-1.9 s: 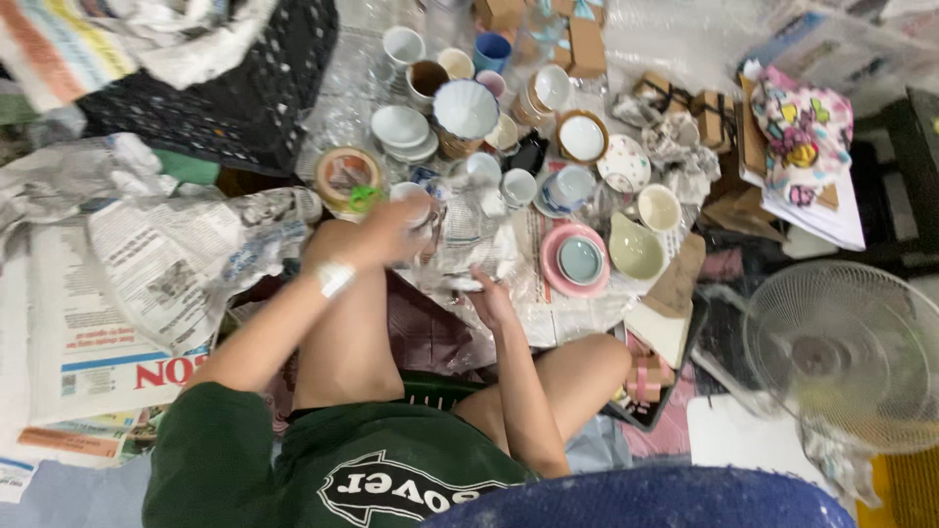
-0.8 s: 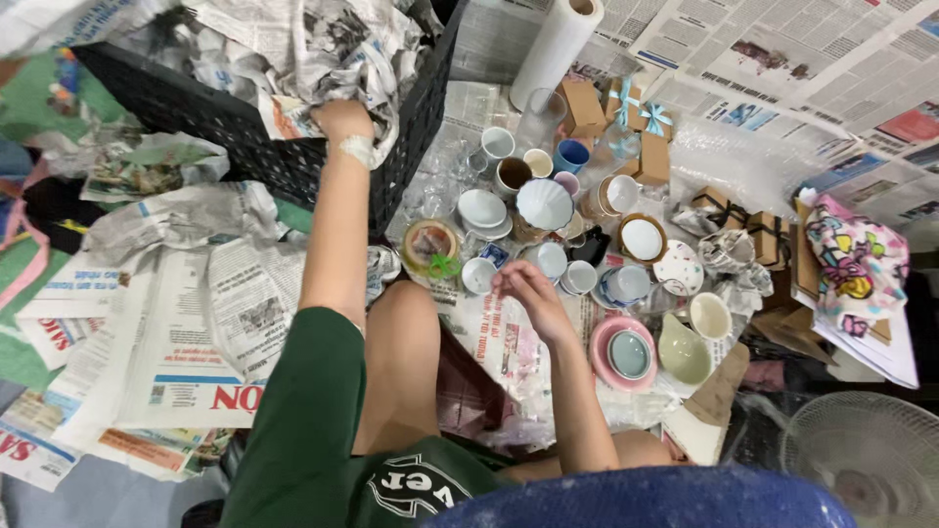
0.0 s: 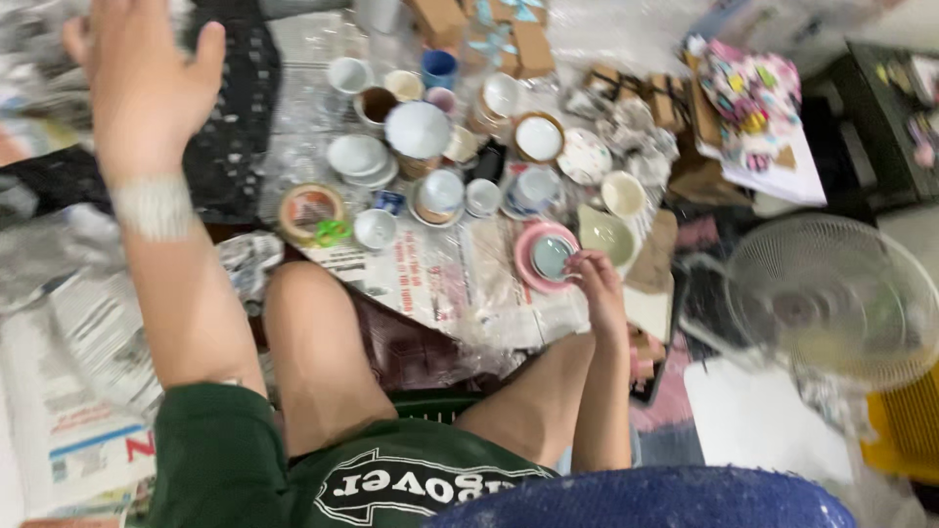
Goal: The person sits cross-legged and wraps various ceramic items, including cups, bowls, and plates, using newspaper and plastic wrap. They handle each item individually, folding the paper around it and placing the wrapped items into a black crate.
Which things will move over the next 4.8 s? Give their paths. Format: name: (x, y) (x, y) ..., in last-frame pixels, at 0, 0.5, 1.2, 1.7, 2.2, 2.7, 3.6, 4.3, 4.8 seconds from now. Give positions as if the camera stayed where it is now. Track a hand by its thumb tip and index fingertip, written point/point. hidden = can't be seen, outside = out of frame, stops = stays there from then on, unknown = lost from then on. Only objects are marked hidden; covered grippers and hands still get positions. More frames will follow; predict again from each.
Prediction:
large newspaper wrapping: (631, 123) (631, 123) (633, 133) (680, 109) (518, 225) (480, 265) (481, 262) (480, 259) (499, 240)
left hand: (199, 59)/(171, 8) (508, 237)/(514, 219) (481, 239)/(487, 226) (487, 244)/(491, 236) (504, 253)/(485, 214) (458, 251)/(455, 265) (469, 288)/(465, 271) (443, 233)/(437, 230) (466, 249)/(462, 219)
right hand: (584, 263)/(578, 257) (663, 240)/(662, 233) (633, 167)/(634, 151) (672, 156)/(676, 144) (532, 269)/(528, 252) (492, 290)/(491, 281) (496, 274)/(494, 258) (512, 258)/(512, 249) (518, 249)/(515, 241)

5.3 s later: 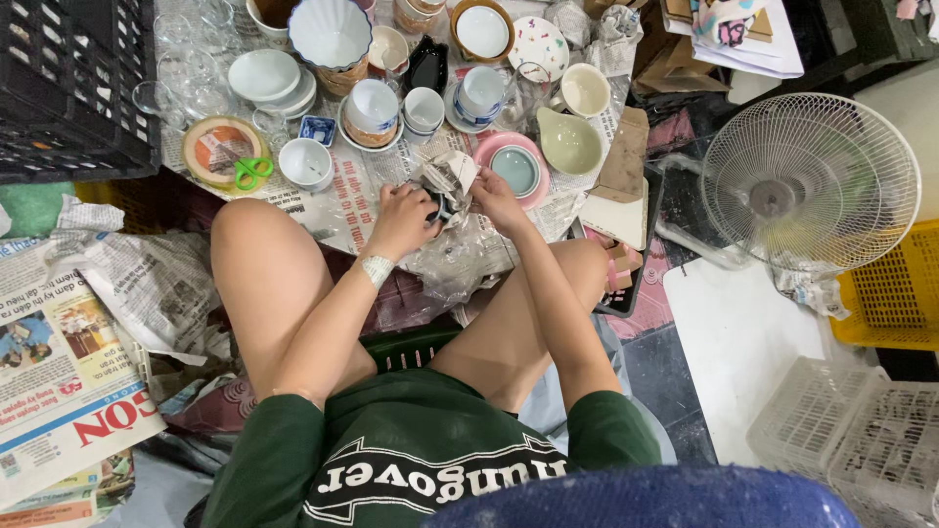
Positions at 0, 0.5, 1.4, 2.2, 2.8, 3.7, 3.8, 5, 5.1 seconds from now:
blue ceramic mug: (436, 205) (435, 181) (383, 156) (382, 173) (453, 41) (491, 41) (488, 42) (496, 34) (496, 34)
large newspaper wrapping: (450, 179) (457, 197) (504, 144) (567, 186) (555, 214) (532, 204) (530, 200) outside outside
left hand: (439, 223)/(434, 214) (411, 183)/(412, 174) (357, 160)/(366, 149) (383, 179)/(381, 158) (459, 72)/(463, 38) (492, 65)/(499, 60) (491, 66)/(501, 60) outside outside
right hand: (467, 184)/(463, 173) (491, 172)/(491, 158) (581, 159)/(586, 150) (639, 195)/(628, 190) (625, 208)/(622, 200) (593, 192)/(591, 188) (588, 189)/(586, 183) (500, 189)/(495, 190) (496, 189)/(493, 192)

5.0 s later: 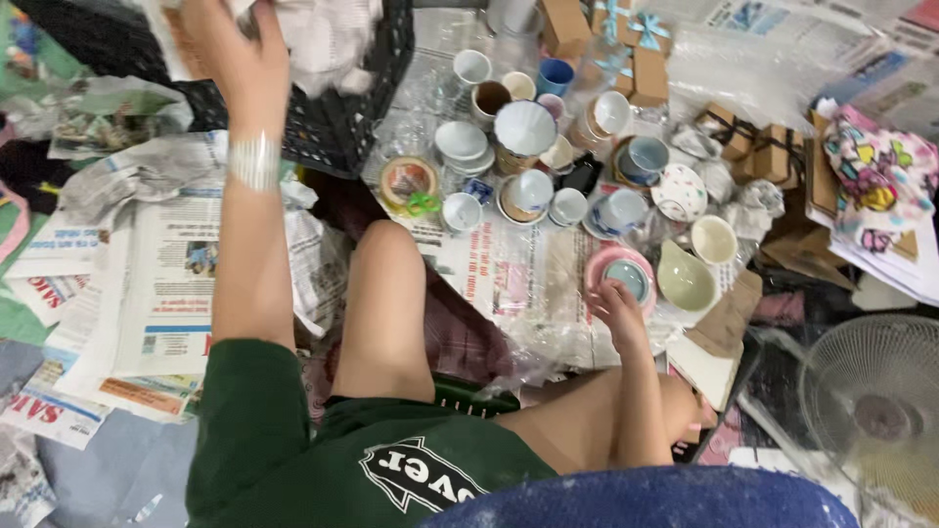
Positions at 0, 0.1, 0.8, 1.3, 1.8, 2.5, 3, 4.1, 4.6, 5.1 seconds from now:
cream ribbed cup: hidden hidden hidden hidden hidden hidden hidden (569, 279) (526, 286) (529, 281)
large newspaper wrapping: (323, 41) (317, 50) (323, 50) (325, 57) (278, 244) stops
small newspaper wrapping: (754, 208) (754, 208) (754, 208) (754, 208) (754, 208) (754, 208) (766, 217) (572, 275) (528, 284) (524, 273)
left hand: (259, 7)/outside (237, 11)/outside (304, 73)/(275, 45) (281, 57)/(260, 48) (496, 127)/(480, 84) (555, 296)/(558, 292) (568, 299)/(566, 293) (539, 297)/(527, 262) (499, 297)/(496, 283) (506, 310)/(508, 287)
right hand: (606, 285)/(601, 285) (603, 284)/(599, 286) (601, 275)/(594, 263) (583, 296)/(569, 282) (648, 311)/(643, 301) (742, 303)/(755, 293) (741, 234)/(764, 223) (575, 304)/(576, 291) (542, 309)/(546, 299) (533, 310)/(536, 298)

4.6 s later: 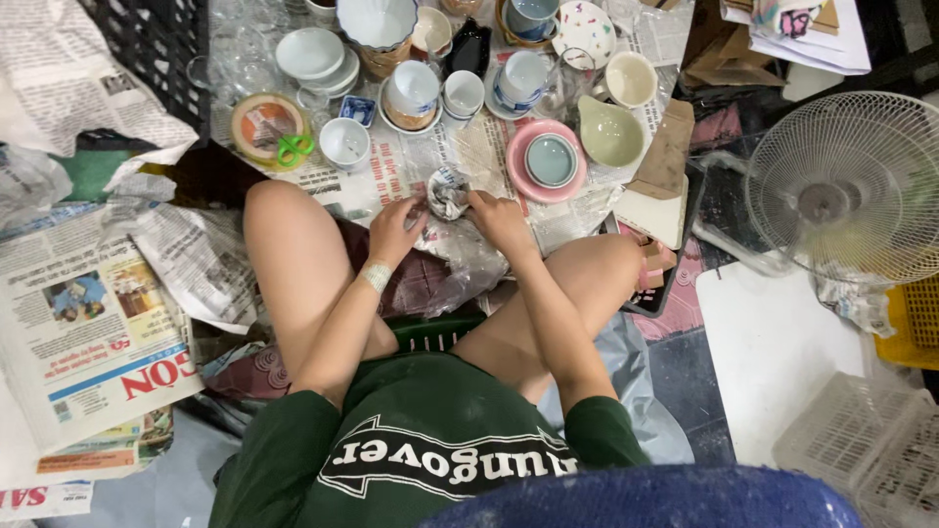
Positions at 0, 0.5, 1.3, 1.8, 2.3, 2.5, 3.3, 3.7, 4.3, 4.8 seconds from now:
cream ribbed cup: (448, 195) (447, 189) (481, 163) (578, 138) (667, 113) (657, 112) (629, 116) (623, 119) (621, 110) (612, 113)
small newspaper wrapping: (448, 192) (436, 184) (401, 184) (419, 195) (447, 219) (440, 215) (440, 218) (438, 218) (271, 158) (114, 235)
left hand: (424, 216)/(416, 201) (437, 227)/(429, 202) (387, 204)/(385, 198) (414, 210)/(402, 206) (433, 232)/(418, 216) (434, 233)/(416, 221) (428, 236)/(415, 226) (412, 236)/(409, 225) (303, 188)/(280, 172) (201, 242)/(150, 252)
right hand: (470, 214)/(471, 202) (457, 222)/(456, 208) (480, 191)/(496, 181) (564, 167)/(574, 168) (644, 137)/(668, 135) (634, 134)/(656, 137) (606, 136)/(626, 135) (601, 144)/(621, 140) (596, 125)/(633, 108) (610, 119)/(634, 106)

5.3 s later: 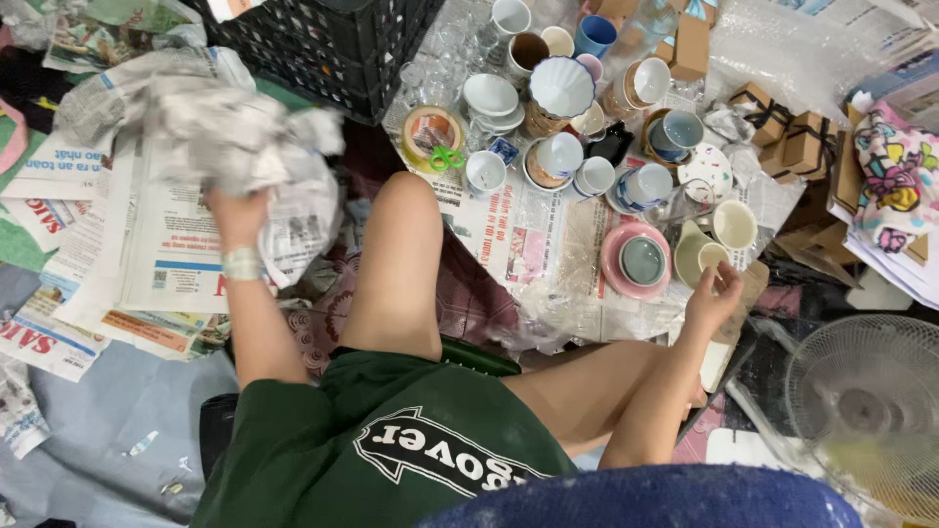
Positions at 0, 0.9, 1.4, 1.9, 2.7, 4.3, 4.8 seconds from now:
large newspaper wrapping: (213, 120) (516, 164) (456, 187) (465, 118) outside hidden hidden
small newspaper wrapping: (235, 158) (528, 198) hidden hidden hidden hidden hidden
creased newspaper page with photo: (298, 213) (440, 225) (387, 260) (360, 182) (335, 3) (310, 0) outside
long crumpled newspaper piece: (132, 85) (132, 85) (141, 93) (425, 121) outside hidden hidden
left hand: (269, 181)/(240, 159) (382, 155)/(386, 149) (219, 126)/(192, 111) (424, 204)/(423, 165) outside outside outside
right hand: (713, 263)/(728, 260) (531, 204)/(539, 193) (473, 228)/(474, 213) (475, 184)/(475, 174) (446, 164)/(454, 126) (622, 281)/(631, 259) (553, 216)/(559, 188)

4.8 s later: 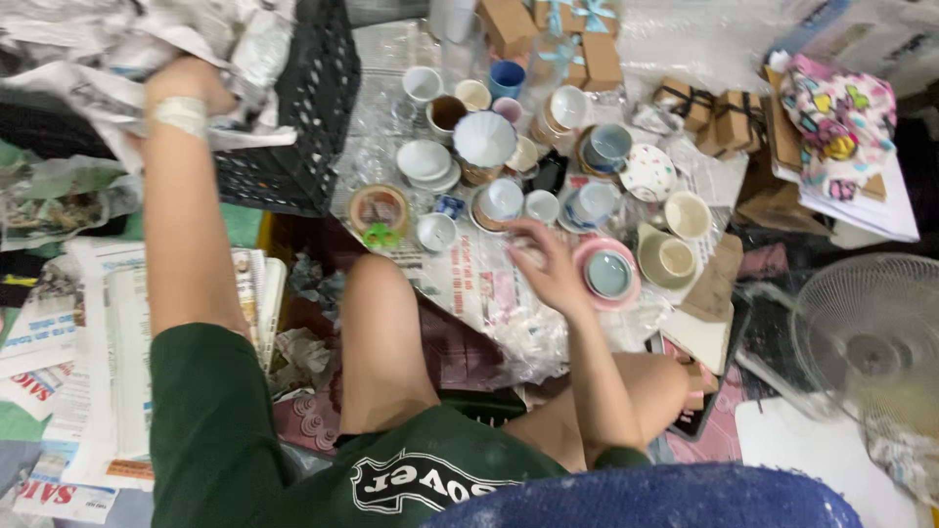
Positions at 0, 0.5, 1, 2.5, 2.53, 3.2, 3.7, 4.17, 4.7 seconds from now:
creased newspaper page with photo: (147, 66) (188, 19) (221, 13) hidden hidden hidden hidden hidden hidden
small newspaper-wrapped bundle: hidden hidden hidden (698, 150) (698, 150) (673, 154) (711, 144) (653, 150) (630, 159)
crumpled newspaper scrap: (659, 119) (659, 119) (659, 119) (659, 119) (659, 119) (659, 119) (659, 119) (646, 116) (622, 130)
left hand: (224, 106)/(211, 78) (213, 84)/(216, 70) (218, 89)/(217, 71) (532, 175)/(519, 136) (535, 181)/(524, 144) (523, 170)/(514, 143) (517, 161)/(506, 133) (505, 156)/(495, 127) (489, 145)/(476, 119)
right hand: (509, 251)/(507, 225) (233, 81)/(231, 35) (291, 91)/(295, 93) (692, 221)/(701, 211) (689, 218)/(699, 208) (659, 168)/(710, 159) (715, 152)/(727, 147) (660, 120)/(673, 110) (626, 139)/(635, 123)

